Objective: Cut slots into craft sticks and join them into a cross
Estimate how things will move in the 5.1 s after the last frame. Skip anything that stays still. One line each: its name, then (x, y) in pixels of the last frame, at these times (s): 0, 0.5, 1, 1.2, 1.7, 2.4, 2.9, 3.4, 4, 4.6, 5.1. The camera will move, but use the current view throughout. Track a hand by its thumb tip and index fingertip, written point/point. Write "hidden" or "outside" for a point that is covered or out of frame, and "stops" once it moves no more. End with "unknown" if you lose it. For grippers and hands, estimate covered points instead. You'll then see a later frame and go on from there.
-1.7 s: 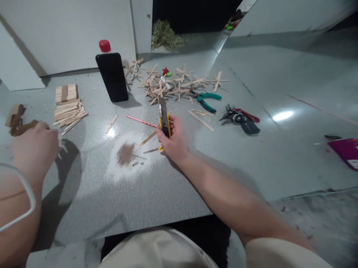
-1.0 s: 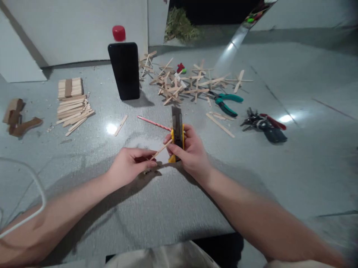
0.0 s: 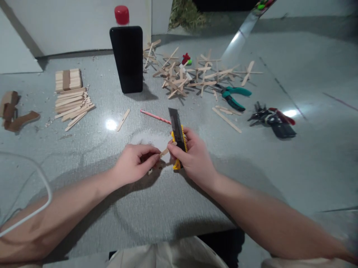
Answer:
yellow and black utility knife: (178, 138) (171, 141) (177, 136) (181, 137) (193, 144) (196, 148) (199, 153) (186, 161) (184, 164) (183, 165) (184, 169)
wooden craft stick: (163, 153) (161, 156) (151, 142) (148, 141) (151, 147) (151, 146) (152, 146) (155, 148) stops
left hand: (159, 157)/(162, 161) (157, 164)/(159, 163) (153, 152)/(153, 127) (148, 145)/(150, 136) (151, 150)/(153, 143) (146, 146)/(147, 139) (146, 146)/(149, 139) (149, 150)/(149, 145) (149, 150)/(149, 146) (150, 152)/(149, 149) (149, 154)/(148, 151)
right hand: (166, 144)/(172, 137) (161, 149)/(166, 139) (173, 134)/(184, 119) (182, 130)/(175, 128) (172, 144)/(180, 132) (175, 143)/(170, 136) (169, 148)/(164, 145) (164, 154)/(157, 151) (163, 154)/(156, 153) (162, 155)/(156, 156) (164, 159)/(158, 157)

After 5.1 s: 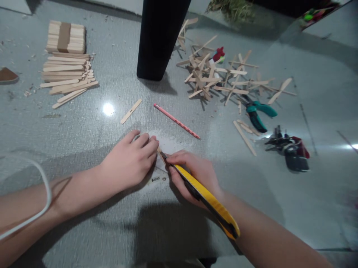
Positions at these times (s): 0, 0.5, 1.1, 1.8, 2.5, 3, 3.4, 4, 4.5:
yellow and black utility knife: (199, 191) (207, 189) (200, 186) stops

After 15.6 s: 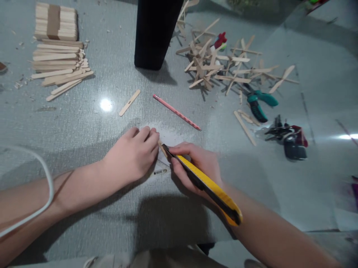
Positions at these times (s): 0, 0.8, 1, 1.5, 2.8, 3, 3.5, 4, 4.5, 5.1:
yellow and black utility knife: (201, 181) (201, 180) (205, 177) (202, 180) (202, 176) (198, 178) (209, 176) (205, 176) stops
left hand: (155, 149)/(153, 143) (154, 149)/(153, 142) (154, 150)/(153, 142) (154, 149)/(153, 143) (154, 149)/(153, 142) (154, 150)/(152, 143) (154, 148)/(156, 139) (162, 158)/(162, 143) (159, 154)/(164, 142) (160, 155)/(164, 142)

